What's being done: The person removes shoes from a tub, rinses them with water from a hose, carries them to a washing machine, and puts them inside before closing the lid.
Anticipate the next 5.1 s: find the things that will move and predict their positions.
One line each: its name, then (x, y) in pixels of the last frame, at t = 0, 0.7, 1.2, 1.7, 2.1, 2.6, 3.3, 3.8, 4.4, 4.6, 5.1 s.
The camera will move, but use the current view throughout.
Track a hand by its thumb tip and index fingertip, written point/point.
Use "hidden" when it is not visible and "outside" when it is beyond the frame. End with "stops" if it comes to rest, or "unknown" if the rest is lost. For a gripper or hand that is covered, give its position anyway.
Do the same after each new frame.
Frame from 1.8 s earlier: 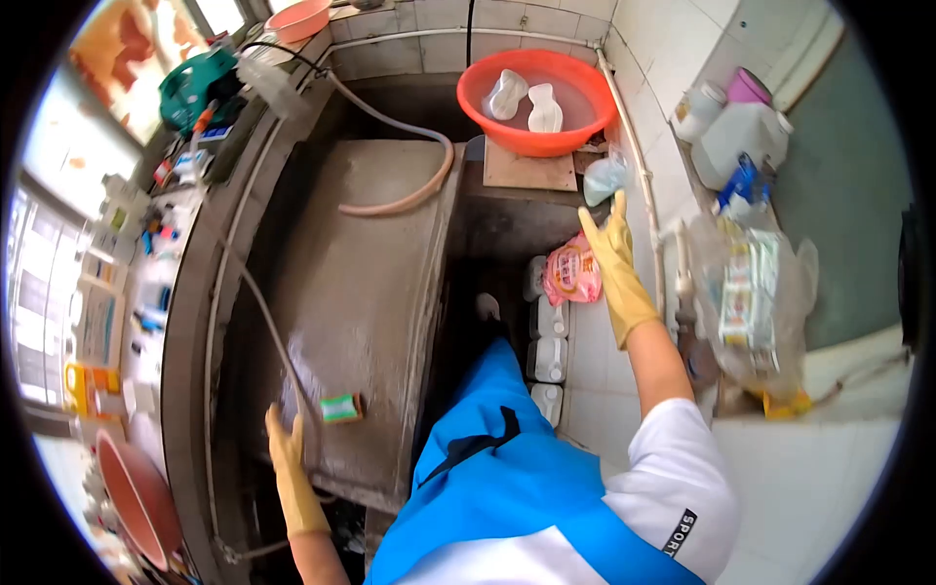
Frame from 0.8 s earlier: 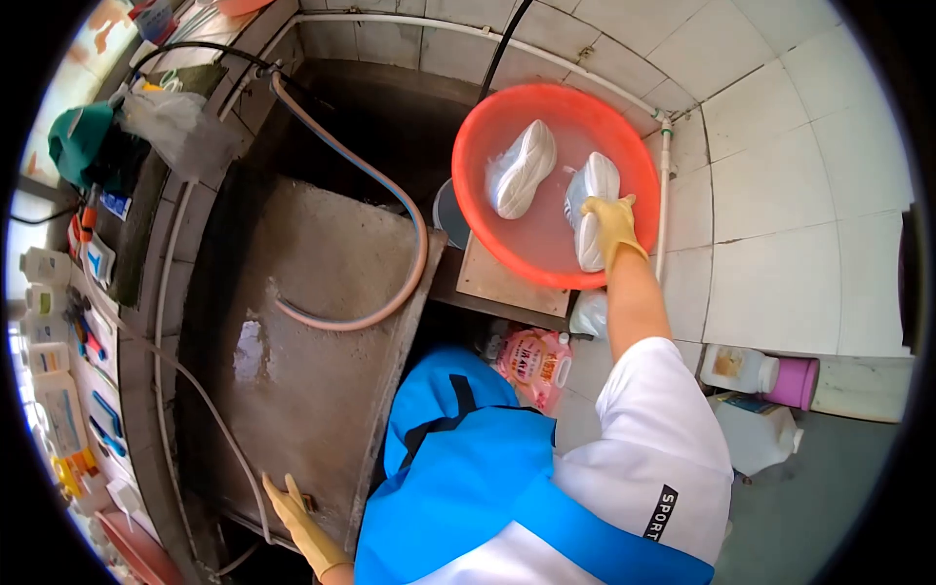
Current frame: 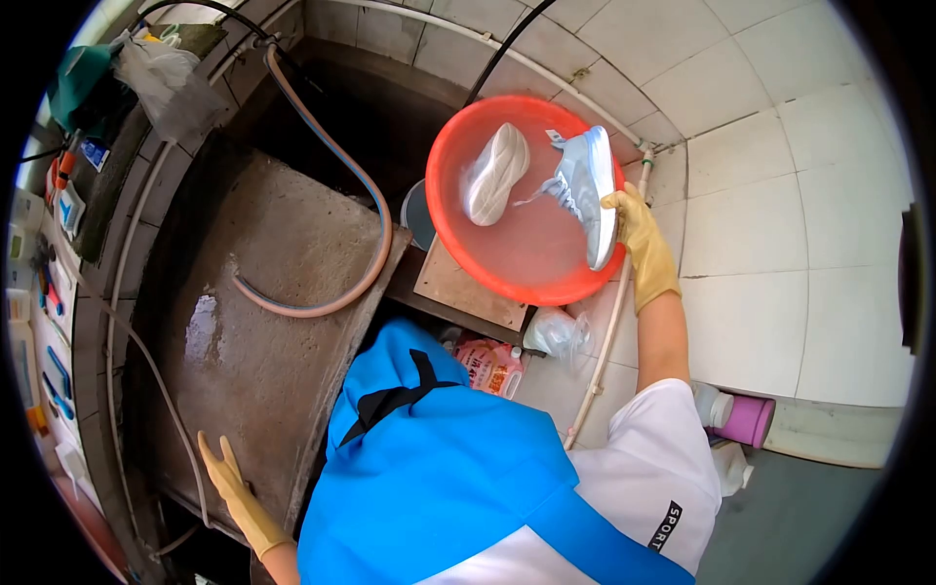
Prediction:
light blue sneaker with tag: (586, 193) (592, 183) (303, 167) (177, 258) (177, 266) (178, 282) (227, 285) (213, 334) (205, 337) stops
light blue sneaker: (494, 174) (494, 174) (494, 174) (494, 174) (494, 174) (494, 174) (494, 174) (487, 191) (497, 189) (504, 188) (564, 162)
left hand: (220, 440)/(198, 430) (215, 402)/(191, 388) (215, 276)/(207, 247) (129, 301)/(146, 293) (135, 305)/(149, 310) (129, 319)/(137, 322) (196, 312)/(205, 306) (183, 375)/(203, 366) (178, 425)/(191, 419) (175, 414)/(187, 406) (173, 405)/(183, 394)
right hand: (609, 198)/(628, 185) (618, 199)/(631, 178) (354, 200)/(328, 108) (190, 283)/(178, 189) (185, 283)/(171, 200) (178, 283)/(178, 226) (231, 221)/(251, 194) (488, 205)/(529, 185) (484, 200)/(524, 194) (491, 199)/(519, 203) (552, 171)/(580, 167)

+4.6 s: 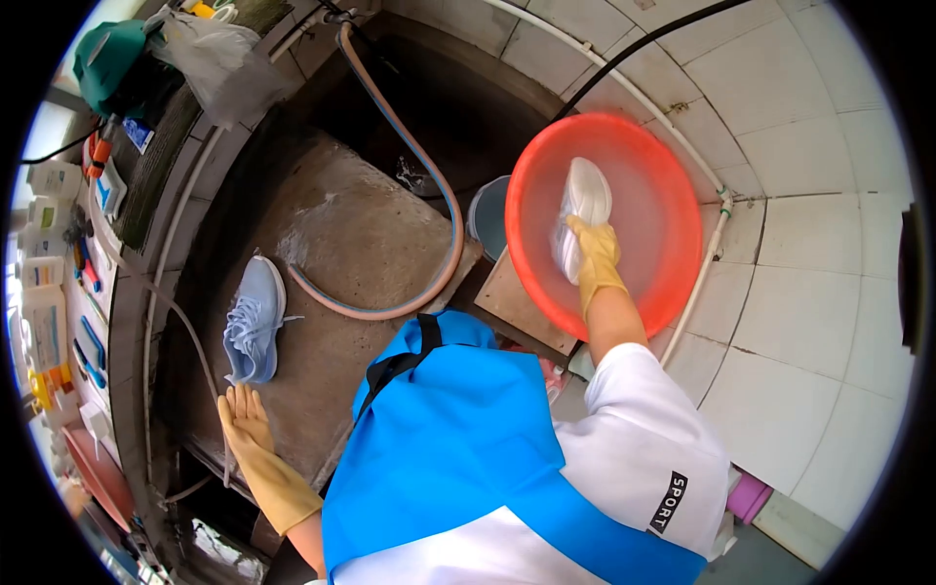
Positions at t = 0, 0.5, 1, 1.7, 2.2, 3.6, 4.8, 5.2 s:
light blue sneaker: (582, 214) (652, 211) (676, 215) (376, 228) (298, 299) (268, 323) stops
pink rubber hose with blue stripe: (455, 214) (455, 214) (455, 214) (455, 214) (455, 214) (455, 214) (415, 226) (399, 237)
left hand: (217, 399)/(229, 387) (215, 390)/(226, 376) (223, 392)/(233, 377) (253, 376)/(253, 365) (291, 352)/(281, 335) (323, 312)/(310, 301) (276, 334)/(284, 319) (248, 389)/(250, 378)
right hand: (569, 225)/(595, 232) (639, 222)/(666, 218) (665, 231)/(695, 226) (380, 238)/(390, 226) (295, 326)/(299, 312) (361, 53)/(366, 18) (339, 342)/(323, 313) (317, 368)/(308, 331)

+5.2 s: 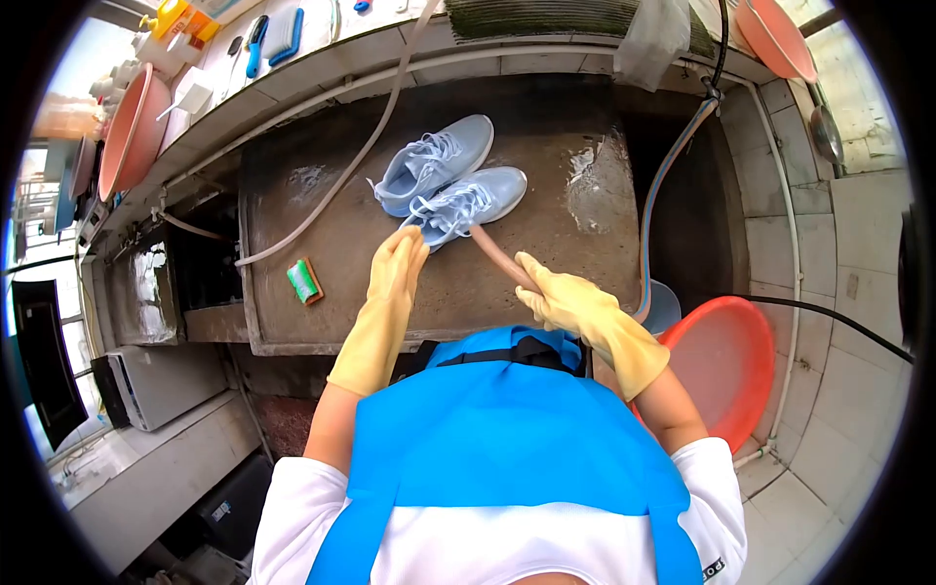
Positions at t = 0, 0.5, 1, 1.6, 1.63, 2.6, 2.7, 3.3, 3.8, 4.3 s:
light blue sneaker: (467, 206) (472, 202) (475, 202) (465, 212) (467, 214) (469, 217) (470, 215) (496, 203) (497, 204) (489, 194)
pink rubber hose with blue stripe: (645, 275) (646, 276) (647, 269) (642, 264) (641, 264) (642, 275) (659, 284) (652, 283) (661, 288) (661, 296)
left hand: (403, 234)/(410, 228) (434, 203)/(439, 205) (440, 202)/(442, 208) (458, 215)/(464, 215) (462, 222)/(466, 223) (487, 238)/(472, 225) (483, 237)/(460, 233) (461, 189)/(467, 201) (482, 195)/(473, 195) (466, 186)/(457, 179)
right hand: (522, 295)/(528, 259) (531, 296)/(537, 256) (541, 285)/(549, 255) (534, 270)/(542, 252) (528, 274)/(537, 257) (548, 275)/(565, 256) (547, 284)/(562, 264) (564, 279)/(570, 262) (582, 269)/(587, 259) (565, 280)/(568, 267)

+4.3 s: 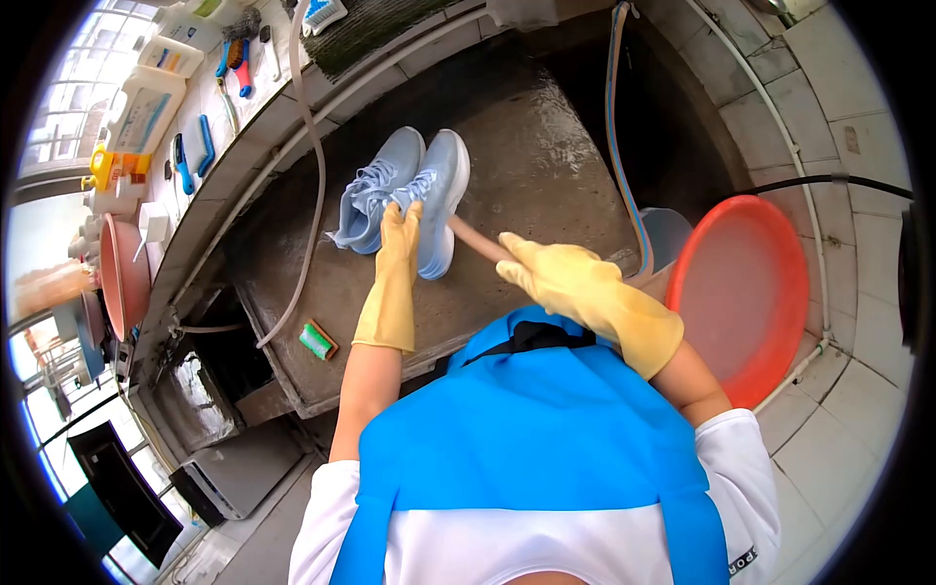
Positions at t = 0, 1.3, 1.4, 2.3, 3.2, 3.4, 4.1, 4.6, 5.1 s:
light blue sneaker: (436, 200) (418, 204) (420, 205) (416, 224) (408, 253) (397, 254) (408, 251) (418, 256) (415, 240)
pink rubber hose with blue stripe: (641, 234) (617, 224) (615, 224) (595, 218) (538, 249) (589, 232) (604, 229) (615, 223) (619, 223)
left hand: (413, 202)/(405, 198) (401, 206)/(402, 200) (404, 209)/(404, 201) (383, 222)/(411, 233) (457, 258)/(450, 254) (453, 255)/(442, 246) (457, 254)/(446, 245) (469, 272)/(450, 253) (420, 236)/(425, 248)
right hand: (510, 267)/(519, 248) (475, 232)/(487, 212) (476, 231)/(489, 217) (479, 282)/(489, 257) (441, 313)/(459, 293) (493, 287)/(509, 257) (489, 296)/(503, 276) (523, 277)/(537, 259) (509, 275)/(521, 254)

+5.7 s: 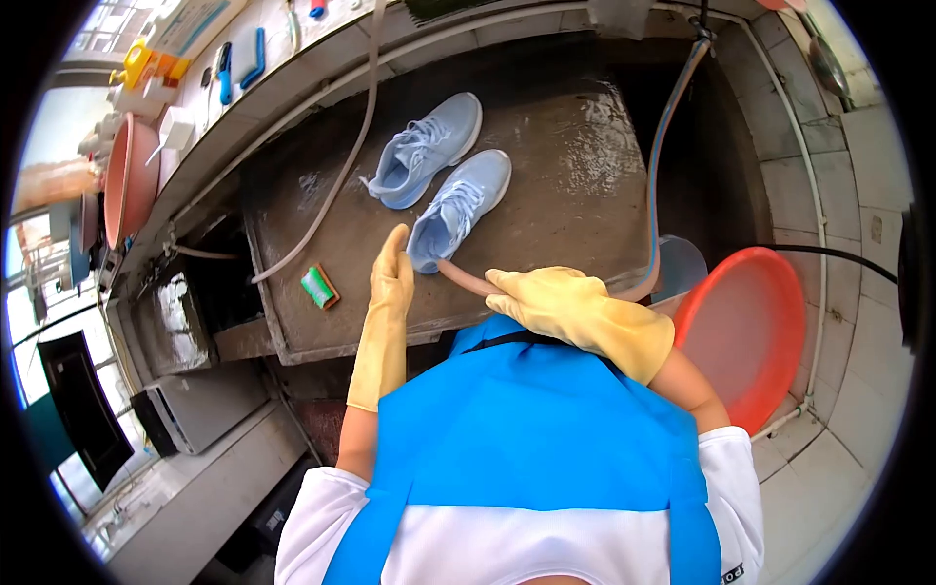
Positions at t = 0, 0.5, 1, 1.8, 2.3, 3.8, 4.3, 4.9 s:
light blue sneaker with tag: (424, 149) (424, 149) (424, 149) (424, 149) (424, 149) (442, 149) (451, 170) (452, 171)
light blue sneaker: (459, 209) (463, 200) (490, 167) (470, 162) (530, 143) (545, 165) stops
pink rubber hose with blue stripe: (652, 238) (666, 242) (677, 246) (683, 227) (669, 208) (636, 190) (618, 209) (634, 213)
left hand: (400, 255)/(399, 227) (459, 252)/(447, 241) (472, 176)/(473, 176) (432, 147)/(433, 173) (524, 190)/(518, 185) (419, 162)/(433, 172) (471, 186)/(467, 172) (487, 190)/(475, 173)
right hand: (497, 303)/(500, 281) (534, 277)/(539, 268) (548, 281)/(551, 262) (546, 184)/(554, 200) (582, 198)/(587, 188) (487, 183)/(504, 169) (486, 228)/(499, 206) (495, 235)/(510, 213)

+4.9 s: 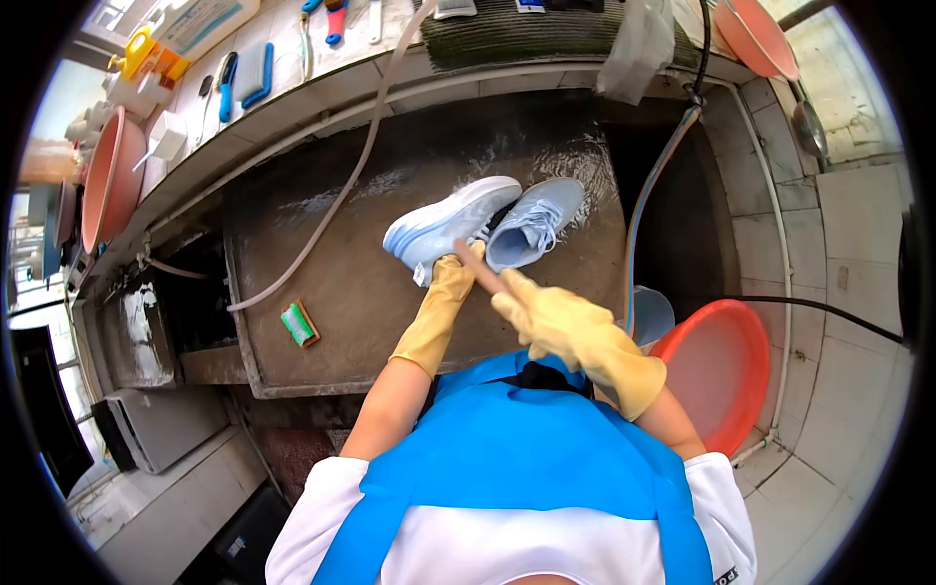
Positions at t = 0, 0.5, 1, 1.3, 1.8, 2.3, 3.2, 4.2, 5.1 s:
light blue sneaker with tag: (446, 222) (442, 219) (439, 211) (435, 209) (437, 209) (426, 192) (420, 193) (420, 193) (436, 194)
pink rubber hose with blue stripe: (629, 285) (628, 277) (630, 278) (625, 277) (631, 272) (638, 270) (625, 269) (625, 261) (628, 275)
left hand: (481, 244)/(468, 226) (464, 235)/(450, 225) (433, 212)/(430, 228) (420, 252)/(413, 206) (439, 224)/(414, 227) (427, 220)/(406, 200) (400, 187)/(385, 188) (405, 193)/(400, 194) (410, 198)/(415, 200)
right hand: (504, 302)/(512, 277) (525, 258)/(536, 243) (508, 269)/(515, 260) (497, 277)/(502, 262) (521, 246)/(527, 245) (506, 260)/(508, 264) (475, 240)/(479, 249) (476, 219)/(486, 232) (479, 286)/(482, 290)

